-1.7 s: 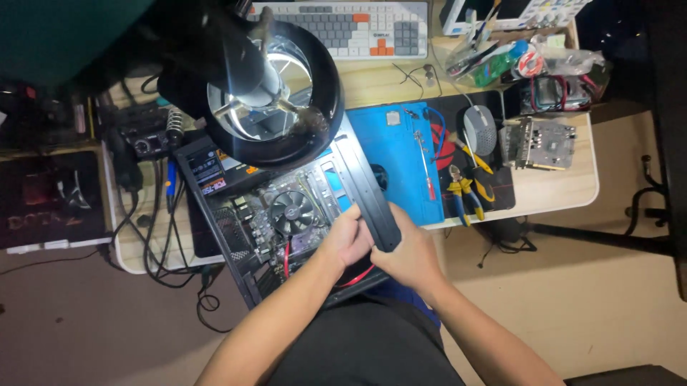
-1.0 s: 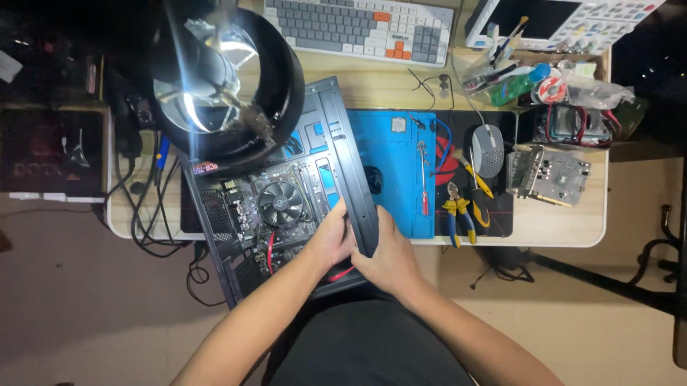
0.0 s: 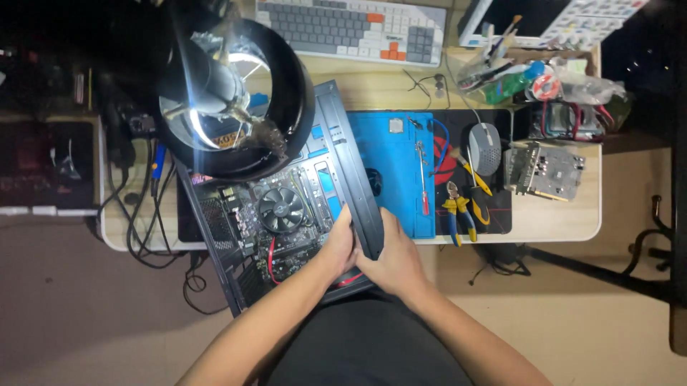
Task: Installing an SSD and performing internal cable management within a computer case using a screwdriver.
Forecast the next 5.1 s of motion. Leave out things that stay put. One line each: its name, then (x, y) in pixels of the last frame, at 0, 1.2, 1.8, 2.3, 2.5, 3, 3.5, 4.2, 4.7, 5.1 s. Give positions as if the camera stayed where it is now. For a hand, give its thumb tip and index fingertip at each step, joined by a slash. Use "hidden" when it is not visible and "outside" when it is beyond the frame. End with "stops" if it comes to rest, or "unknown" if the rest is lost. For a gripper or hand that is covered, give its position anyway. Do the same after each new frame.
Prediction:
black SSD with white label: hidden hidden hidden hidden hidden (322, 222) (327, 231) (331, 257) (328, 261) (293, 251)
left hand: (358, 199)/(377, 208) (361, 192)/(390, 203) (361, 190)/(394, 201) (338, 190)/(372, 198) (325, 195)/(352, 203) (311, 200)/(335, 205) (331, 220)/(329, 217) (347, 215)/(353, 234) (343, 223)/(345, 235) (311, 215)/(316, 223)
right hand: (354, 251)/(375, 206) (419, 288)/(407, 283) (384, 282)/(384, 275) (407, 262)/(406, 255) (415, 247)/(413, 241) (430, 176)/(428, 175) (416, 155)/(422, 157) (366, 222)/(359, 226) (374, 227)/(372, 223) (428, 209)/(433, 201)

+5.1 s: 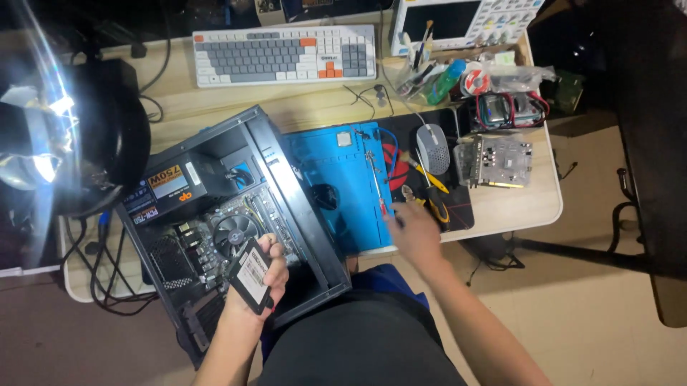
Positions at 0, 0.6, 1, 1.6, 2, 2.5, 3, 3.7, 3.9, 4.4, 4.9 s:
black SSD with white label: (251, 276) (257, 270) (261, 261) (258, 259) (266, 261) (268, 261) (254, 247) hidden hidden hidden hidden
red-handled screwdriver: (380, 196) (386, 208) (353, 256) (311, 266) (321, 259) (333, 249) (352, 242) (337, 237) stops
left hand: (267, 237)/(272, 245) (266, 236)/(271, 240) (279, 227)/(284, 234) (278, 226)/(281, 230) (280, 227)/(287, 233) (282, 225)/(294, 227) (233, 222)/(274, 224) (296, 203)/(330, 211) (302, 204)/(332, 214) (297, 208)/(322, 225) (298, 207)/(318, 232)
right hand: (388, 215)/(392, 206) (394, 226)/(398, 222) (361, 268)/(359, 254) (317, 278)/(318, 265) (323, 271)/(325, 252) (340, 254)/(338, 241) (361, 247)/(359, 234) (343, 240)/(345, 232) (344, 239)/(349, 231) stops

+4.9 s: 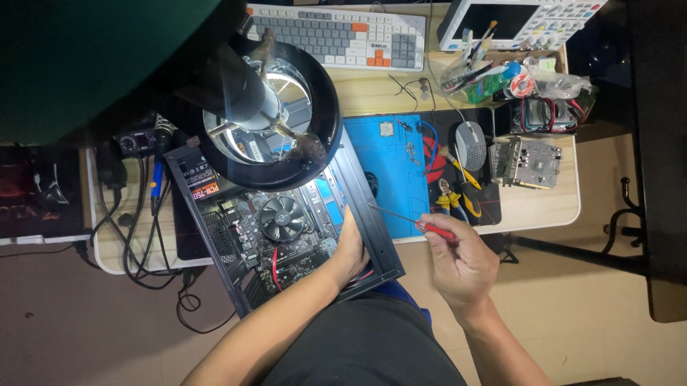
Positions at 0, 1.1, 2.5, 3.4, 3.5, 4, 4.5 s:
red-handled screwdriver: (421, 224) (420, 222) (416, 218) (404, 213) (404, 213) (399, 209) (378, 206)
left hand: (348, 195)/(367, 221) (356, 198)/(371, 219) (327, 196)/(342, 217) (326, 207)/(342, 224) (327, 207)/(343, 224) (331, 206)/(348, 222) (336, 208)/(353, 223)
right hand: (425, 229)/(429, 220) (426, 226)/(430, 217) (422, 221)/(424, 214) (411, 218)/(414, 208) (411, 217)/(413, 208) (403, 213)/(403, 202) (387, 214)/(381, 203)

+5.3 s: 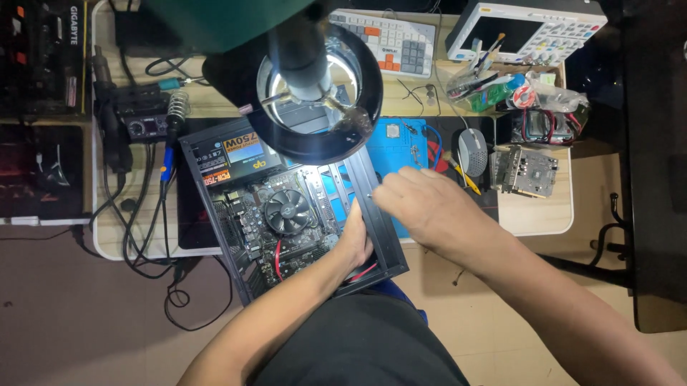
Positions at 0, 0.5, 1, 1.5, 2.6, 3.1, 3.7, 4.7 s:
red-handled screwdriver: (372, 195) (374, 194) (375, 193) (373, 198) (385, 198) (388, 196) (384, 197) (376, 198)
left hand: (342, 207)/(359, 221) (353, 206)/(371, 219) (377, 188)/(398, 200) (371, 186)/(394, 194) (372, 187)/(391, 195) (374, 187)/(394, 193) (376, 189)/(392, 196) (374, 189)/(388, 197)
right hand: (389, 199)/(390, 206) (384, 194)/(388, 204) (388, 192)/(401, 193) (398, 195)/(404, 195) (403, 203)/(408, 200) (399, 200)/(411, 200) (414, 206)/(414, 203) (412, 211)/(404, 204)

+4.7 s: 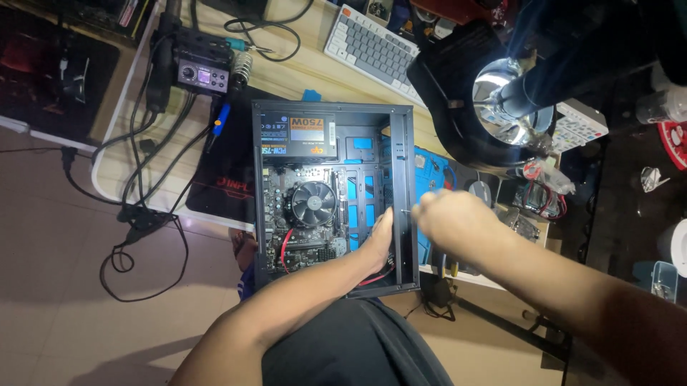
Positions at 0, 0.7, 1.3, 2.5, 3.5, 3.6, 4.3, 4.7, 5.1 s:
red-handled screwdriver: (410, 211) (418, 208) (425, 210) (419, 208) (425, 208) (426, 208) (428, 207) (423, 208) (418, 209)
left hand: (391, 204)/(397, 216) (393, 201)/(402, 215) (392, 201)/(403, 214) (391, 201)/(401, 221) (390, 241)/(377, 235) (392, 241)/(379, 235) (397, 239)/(378, 224) (401, 234)/(380, 220) (415, 226)/(394, 224)
right hand: (442, 232)/(435, 224) (454, 218)/(440, 211) (442, 216)/(445, 213) (442, 217)/(444, 214) (438, 213)/(444, 216) (438, 212)/(444, 215) (442, 211)/(446, 215) (440, 209)/(444, 213) (442, 219)/(444, 216)

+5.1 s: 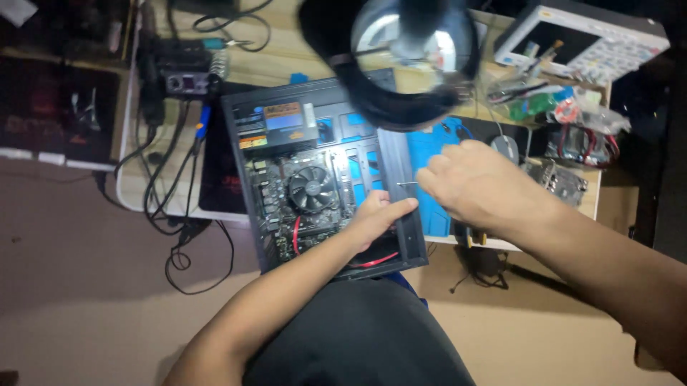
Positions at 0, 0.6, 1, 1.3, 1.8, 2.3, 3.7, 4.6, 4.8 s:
red-handled screwdriver: (412, 183) (440, 181) (440, 181) (443, 181) (438, 182) (442, 179) (531, 206) (461, 246) (463, 245)
left hand: (418, 201)/(402, 201) (408, 201)/(386, 186) (406, 200)/(387, 186) (407, 200)/(386, 187) (407, 201)/(386, 187) (407, 199)/(386, 187) (418, 201)/(382, 191) (408, 188)/(395, 195) (406, 188)/(397, 192)
right hand: (440, 190)/(441, 187) (465, 185)/(475, 181) (470, 186)/(472, 186) (473, 185)/(477, 181) (447, 184)/(470, 186) (477, 180)/(463, 172) (517, 201)/(505, 204) (459, 252)/(454, 253) (462, 251)/(457, 252)

